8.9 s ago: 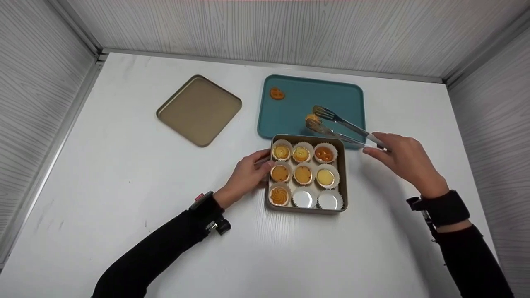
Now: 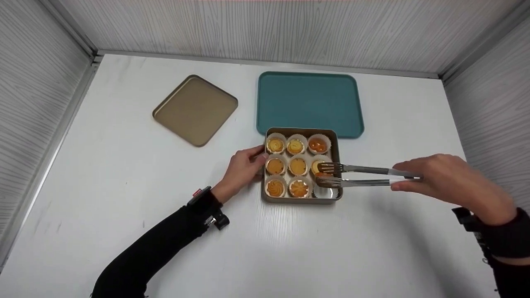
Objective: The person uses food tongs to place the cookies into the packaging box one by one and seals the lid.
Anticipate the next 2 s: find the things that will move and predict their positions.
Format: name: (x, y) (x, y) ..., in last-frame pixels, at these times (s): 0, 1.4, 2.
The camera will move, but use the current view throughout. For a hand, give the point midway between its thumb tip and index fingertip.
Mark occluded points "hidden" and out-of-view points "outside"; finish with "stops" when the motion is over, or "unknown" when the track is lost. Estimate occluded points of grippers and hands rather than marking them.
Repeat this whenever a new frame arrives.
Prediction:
brown pretzel-shaped cookie: (324, 175) (326, 187) (321, 189)

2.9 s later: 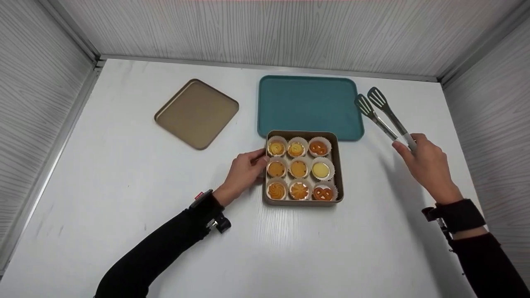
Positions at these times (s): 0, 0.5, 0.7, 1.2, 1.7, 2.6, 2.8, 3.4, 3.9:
metal food tongs: (397, 131) (405, 136) (405, 138) (403, 142) (403, 144) (395, 135) stops
square gold tin lid: (196, 113) (196, 113) (196, 113) (196, 113) (196, 113) (196, 113) (196, 114) (201, 125) (196, 100)
left hand: (265, 149) (265, 149) (265, 149) (265, 149) (264, 149) (182, 141) (176, 141) (168, 137) (174, 117)
right hand: (398, 138) (408, 142) (405, 144) (401, 153) (398, 156) (395, 136) (387, 136) (380, 141) (377, 139)

